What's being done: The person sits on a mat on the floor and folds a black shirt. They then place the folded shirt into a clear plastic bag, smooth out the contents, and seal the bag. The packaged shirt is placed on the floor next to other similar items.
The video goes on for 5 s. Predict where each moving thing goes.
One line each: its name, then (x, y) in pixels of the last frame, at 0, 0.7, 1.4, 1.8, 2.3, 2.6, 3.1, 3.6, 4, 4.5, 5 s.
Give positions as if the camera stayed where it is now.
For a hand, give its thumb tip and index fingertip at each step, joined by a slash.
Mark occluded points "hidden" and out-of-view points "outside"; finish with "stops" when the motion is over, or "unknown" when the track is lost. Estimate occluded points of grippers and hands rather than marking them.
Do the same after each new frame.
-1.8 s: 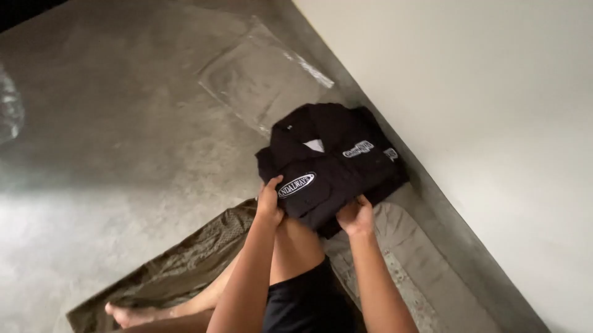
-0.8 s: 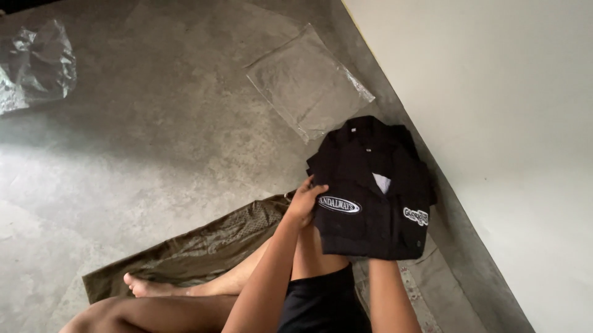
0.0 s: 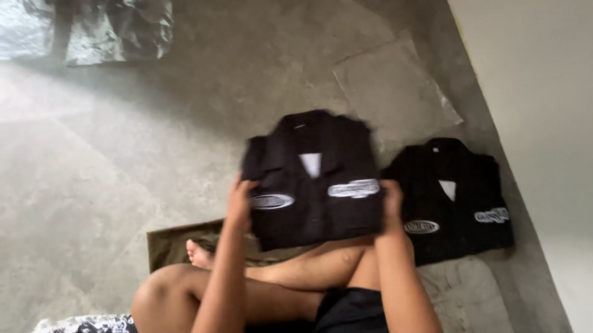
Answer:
black collared shirt with white logos: (312, 180) (263, 184) stops
clear plastic bag: (397, 95) (397, 95) (397, 95) (379, 91) (343, 131) (306, 153) (277, 154) (270, 160) (263, 170) (262, 179) (263, 173)
left hand: (256, 179)/(247, 166) (275, 207)/(261, 188) (275, 207)/(262, 187) (277, 205)/(263, 185) (281, 204)/(269, 185) (290, 208)/(286, 207) (234, 199)/(238, 201) (233, 199)/(233, 202) (231, 199)/(211, 186) (247, 218)/(227, 193) (250, 211)/(220, 198)
right hand: (382, 182)/(379, 182) (379, 127)/(381, 129) (350, 133)/(361, 126) (350, 137)/(355, 125) (324, 178)/(325, 168) (281, 221)/(279, 204) (325, 194)/(330, 189) (322, 191)/(324, 189) (299, 205)/(301, 196) (314, 189)/(324, 179) (311, 195)/(317, 190)

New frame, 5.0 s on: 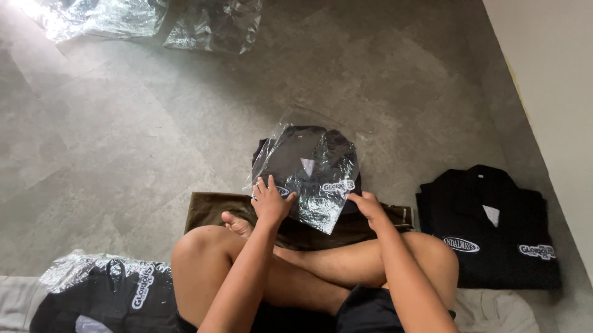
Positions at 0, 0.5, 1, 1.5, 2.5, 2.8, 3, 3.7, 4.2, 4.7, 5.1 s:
black collared shirt with white logos: (307, 176) (307, 175) (310, 178) (329, 173) (353, 164) (350, 167) (358, 165) (371, 162) (361, 167) (353, 167) (355, 165)
clear plastic bag: (309, 169) (308, 167) (311, 171) (314, 173) (312, 144) (302, 147) (297, 150) (297, 147) (279, 146) (272, 150) (269, 154)
left hand: (295, 195)/(269, 178) (296, 198)/(271, 179) (308, 197)/(282, 181) (296, 195)/(275, 176) (291, 195)/(292, 186) (277, 193)/(277, 191) (265, 197)/(267, 197) (254, 182)/(257, 179) (288, 196)/(285, 168) (286, 193)/(281, 169) (282, 179)/(283, 169)
right hand: (353, 196)/(358, 195) (345, 198)/(351, 192) (341, 196)/(349, 195) (363, 193)/(374, 194) (367, 182)/(366, 189) (365, 185)/(365, 193) (376, 186)/(382, 190) (387, 178)/(393, 191) (367, 190)/(371, 194) (344, 197)/(348, 211) (362, 190)/(362, 200)

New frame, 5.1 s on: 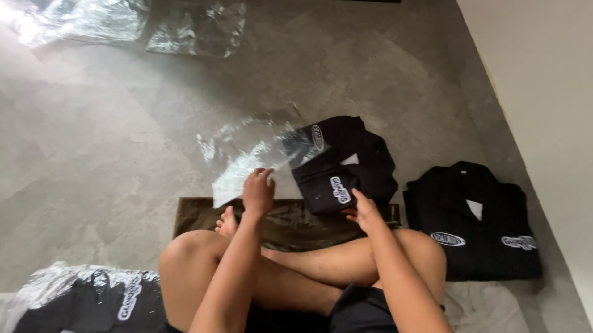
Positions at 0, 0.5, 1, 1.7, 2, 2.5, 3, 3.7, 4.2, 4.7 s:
black collared shirt with white logos: (343, 164) (354, 165) (339, 174) (336, 176) (336, 176) (334, 172) (337, 176) (338, 183) (338, 193) (342, 191)
clear plastic bag: (258, 155) (260, 171) (238, 173) (234, 169) (261, 168) (276, 171) (269, 168) (241, 166) stops
left hand: (271, 180)/(272, 170) (268, 211)/(264, 203) (276, 201)/(260, 198) (288, 199)/(280, 187) (290, 195)/(284, 191) (290, 191)/(280, 190) (283, 188)/(279, 195) (293, 181)/(287, 195) (304, 186)/(296, 202) (298, 192)/(301, 201)
right hand: (351, 188)/(351, 198) (374, 185)/(375, 192) (332, 207)/(331, 215) (311, 223)/(308, 228) (331, 182)/(325, 176) (313, 145)/(312, 130) (311, 155)/(320, 136) (345, 158)/(346, 146) (323, 191)/(328, 173) (326, 214)/(326, 185)

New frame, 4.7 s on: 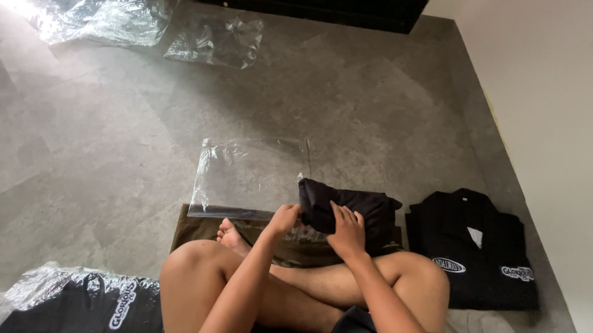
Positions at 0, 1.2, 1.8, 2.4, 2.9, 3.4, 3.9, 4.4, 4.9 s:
black collared shirt with white logos: (348, 211) (348, 208) (348, 209) (351, 207) (356, 206) stops
left hand: (304, 208)/(305, 217) (304, 218)/(280, 212) (297, 225)/(291, 214) (275, 201)/(276, 204) (298, 226)/(285, 216) (290, 215)/(286, 215) (295, 204)/(284, 214) (288, 210)/(283, 213) (291, 218)/(288, 217)
right hand: (331, 233)/(332, 203) (343, 226)/(338, 203) (343, 226)/(339, 204) (347, 224)/(345, 201) (354, 221)/(355, 200) stops

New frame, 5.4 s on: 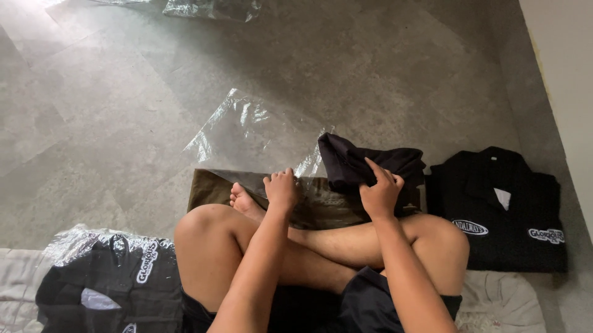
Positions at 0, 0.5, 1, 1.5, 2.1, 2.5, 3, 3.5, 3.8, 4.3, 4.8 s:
clear plastic bag: (259, 143) (267, 139) (273, 139) (280, 138) (252, 123) (245, 113) (248, 133) (306, 140) (254, 108) (256, 136) (286, 147)
left hand: (298, 185)/(290, 178) (303, 185)/(298, 176) (294, 182)/(290, 181) (287, 175)/(283, 175) (248, 150)/(248, 146) (239, 159)/(239, 154) (211, 175)/(229, 173) (303, 169)/(306, 167) (250, 153)/(248, 143) (263, 163)/(267, 165) (291, 173)/(243, 156)

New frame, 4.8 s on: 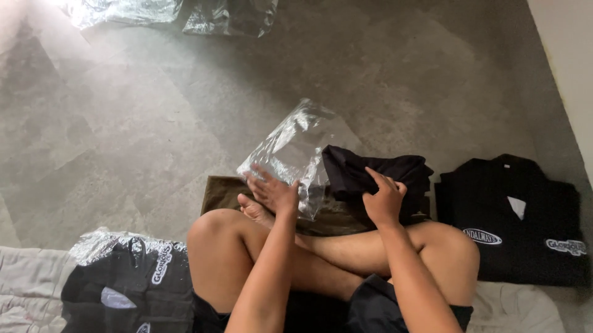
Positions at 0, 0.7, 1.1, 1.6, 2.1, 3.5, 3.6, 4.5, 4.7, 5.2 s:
black collared shirt with white logos: (376, 174) (374, 177) (375, 178) (375, 179) (376, 181) (396, 177) (401, 178) (368, 185) (373, 167) (363, 183)
clear plastic bag: (295, 157) (284, 154) (285, 155) (280, 143) (286, 141) (304, 151) (307, 153) (306, 143) (301, 143) (300, 137)
left hand: (299, 182)/(253, 165) (275, 188)/(274, 166) (264, 180)/(266, 170) (254, 168)/(239, 164) (261, 170)/(238, 168) (284, 200)/(272, 202) (303, 192)/(284, 178) (309, 199)/(309, 189) (311, 199)/(317, 182) (301, 173)/(301, 173)
right hand: (370, 194)/(367, 172) (369, 195)/(366, 172) (369, 196)/(366, 173) (370, 198)/(366, 175) (370, 198)/(366, 175) (399, 187)/(399, 165) (405, 192)/(405, 167) (354, 192)/(344, 180) (374, 176)/(365, 163) (365, 196)/(366, 175)

